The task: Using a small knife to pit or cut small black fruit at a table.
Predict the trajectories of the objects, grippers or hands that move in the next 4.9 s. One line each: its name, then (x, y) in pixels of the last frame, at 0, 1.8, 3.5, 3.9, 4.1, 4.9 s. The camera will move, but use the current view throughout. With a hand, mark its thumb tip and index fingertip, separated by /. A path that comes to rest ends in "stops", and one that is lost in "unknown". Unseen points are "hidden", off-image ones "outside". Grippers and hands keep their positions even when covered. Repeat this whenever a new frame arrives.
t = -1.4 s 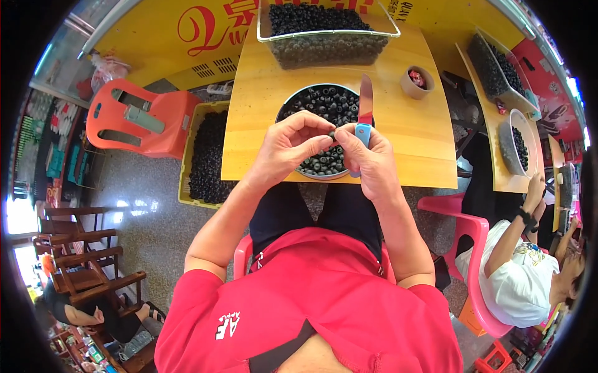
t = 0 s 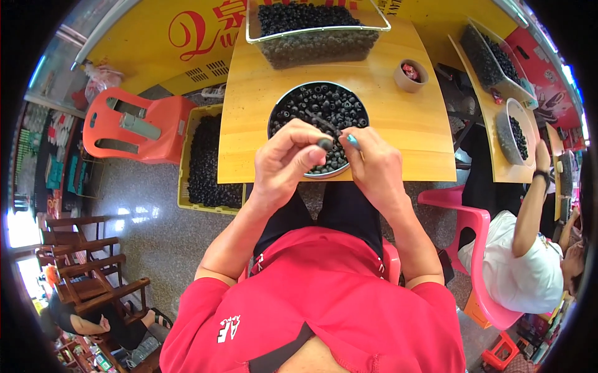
small knife with blue handle: (340, 133) (355, 125) (357, 128) (362, 117) stops
small black fruit: (325, 145) (196, 150) hidden hidden hidden hidden
left hand: (319, 144)/(324, 137) (196, 155)/(194, 148) (281, 144)/(285, 136) (327, 133)/(329, 121) (330, 134)/(329, 121) (324, 138)/(326, 130)
right hand: (347, 140)/(349, 133) (356, 131)/(359, 127) (356, 135)/(359, 133) (341, 126)/(337, 126) stops

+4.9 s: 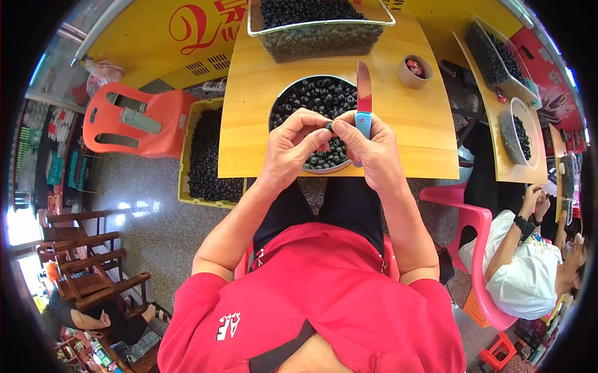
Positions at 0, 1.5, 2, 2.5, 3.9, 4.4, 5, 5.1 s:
small knife with blue handle: (364, 111) (352, 117) (346, 122) (335, 130) (358, 119) (365, 111) stops
small black fruit: (330, 126) (324, 130) (319, 133) (312, 131) hidden hidden hidden hidden
left hand: (326, 133)/(329, 125) (321, 138)/(324, 127) (315, 140)/(318, 129) (304, 138)/(304, 126) (320, 128)/(323, 117) (329, 126)/(335, 121) (332, 131)/(332, 121) (331, 133)/(332, 123)
right hand: (341, 123)/(340, 123) (334, 127)/(330, 131) (333, 131)/(330, 133) (337, 133)/(339, 128) (343, 127)/(341, 126) (341, 121)/(339, 116) (340, 124)/(339, 118) (343, 124)/(341, 121)

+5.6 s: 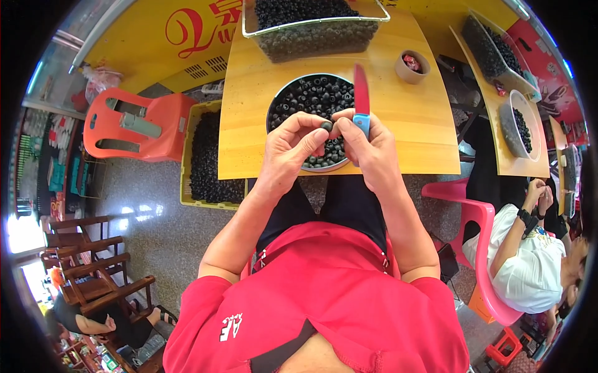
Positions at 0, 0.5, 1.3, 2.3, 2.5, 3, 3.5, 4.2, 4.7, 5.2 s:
small knife with blue handle: (362, 112) (361, 116) (339, 134) (353, 117) (352, 118) (333, 134) (354, 122) (355, 122) (361, 119) (352, 115)
small black fruit: (326, 126) (332, 131) (328, 126) (325, 133) (325, 135) (321, 127) (250, 116) hidden hidden hidden
left hand: (325, 134)/(326, 127) (330, 139)/(330, 129) (325, 135)/(326, 124) (319, 140)/(325, 126) (320, 142)/(326, 129) (316, 137)/(317, 125) (249, 125)/(245, 115) (292, 143)/(296, 134) (314, 132)/(316, 120) (326, 135)/(329, 119)
right hand: (343, 124)/(338, 121) (339, 129)/(338, 129) (344, 138)/(347, 130) (336, 128)/(332, 132) (337, 130)/(333, 135) (339, 139)/(340, 129) (353, 129)/(356, 124) (354, 129)/(358, 125) (355, 127)/(356, 122) (344, 118)/(332, 132)

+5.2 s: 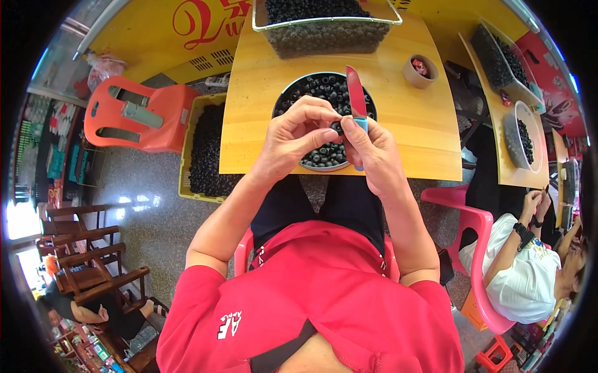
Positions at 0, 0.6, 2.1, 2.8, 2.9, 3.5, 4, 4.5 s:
small knife with blue handle: (360, 116) (373, 117) (350, 122) (358, 119) (356, 121) (338, 132) (338, 133) (371, 115)
small black fruit: (336, 127) (340, 124) (331, 144) (330, 136) (328, 135) (325, 128) (267, 123) (222, 122)
left hand: (332, 134)/(336, 119) (340, 134)/(340, 119) (323, 140)/(329, 136) (324, 143)/(329, 132) (321, 140)/(326, 130) (320, 135)/(321, 126) (323, 134)/(326, 126) (221, 131)/(220, 123)
right hand: (351, 119)/(338, 132) (353, 122)/(345, 123) (355, 131)/(357, 123) (344, 127)/(338, 134) (339, 132)/(338, 133) (344, 139)/(344, 129) (348, 139)/(344, 128) (371, 122)/(372, 119)

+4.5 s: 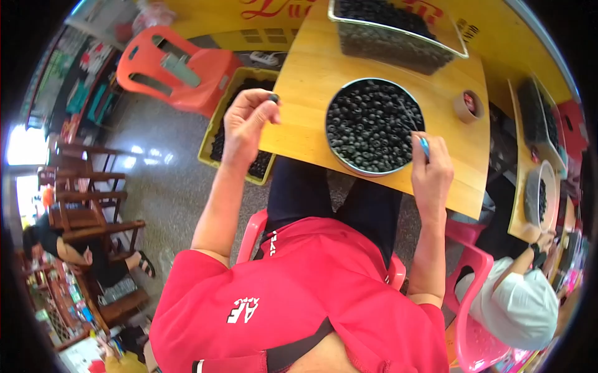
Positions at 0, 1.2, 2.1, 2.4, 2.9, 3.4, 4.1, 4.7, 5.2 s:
small knife with blue handle: (419, 133) (414, 141) (425, 136) (421, 136) (394, 143) (406, 139) (426, 137) (417, 136) (416, 136)
small black fruit: hidden (374, 136) (393, 140) (389, 141) (384, 133) (378, 140) (234, 113) hidden hidden
left hand: (270, 106)/(271, 98) (368, 143)/(371, 134) (387, 146)/(394, 135) (384, 145)/(391, 136) (381, 138)/(382, 129) (372, 147)/(377, 137) (239, 111)/(235, 103) (361, 138)/(363, 129) (378, 137)/(380, 128)
right hand: (417, 140)/(418, 137) (403, 146)/(397, 143) (407, 141)/(400, 142) (405, 141)/(399, 144) (396, 148)/(401, 142) (393, 144)/(393, 145) (414, 139)/(406, 140) (404, 140)/(399, 142) (400, 139)/(394, 136)

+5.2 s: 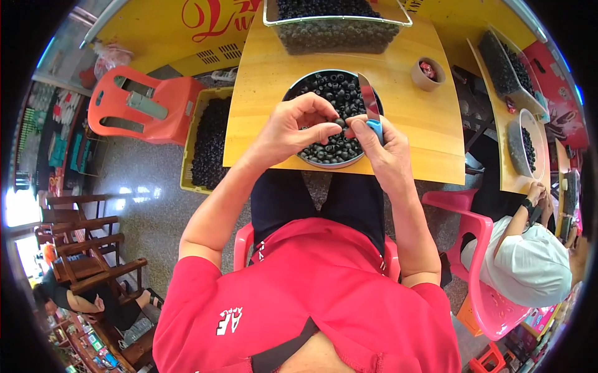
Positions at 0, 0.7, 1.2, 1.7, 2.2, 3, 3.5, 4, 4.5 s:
small knife with blue handle: (373, 117) (376, 112) (361, 123) (350, 129) (370, 114) (381, 116) (382, 118) (373, 120) (379, 115)
left hand: (334, 128)/(335, 119) (340, 130)/(343, 123) (332, 128)/(334, 121) (330, 128)/(330, 122) (327, 133)/(331, 121) (209, 126)/(202, 117) (318, 139)/(321, 132) (328, 129)/(334, 119) (342, 131)/(345, 117)
right hand: (356, 124)/(351, 124) (357, 120)/(351, 120) (354, 128)/(356, 125) (351, 133)/(355, 127) (346, 125)/(344, 125) (366, 121)/(362, 123) (368, 125)/(365, 127) (359, 127)/(353, 127) (360, 122)/(350, 125)

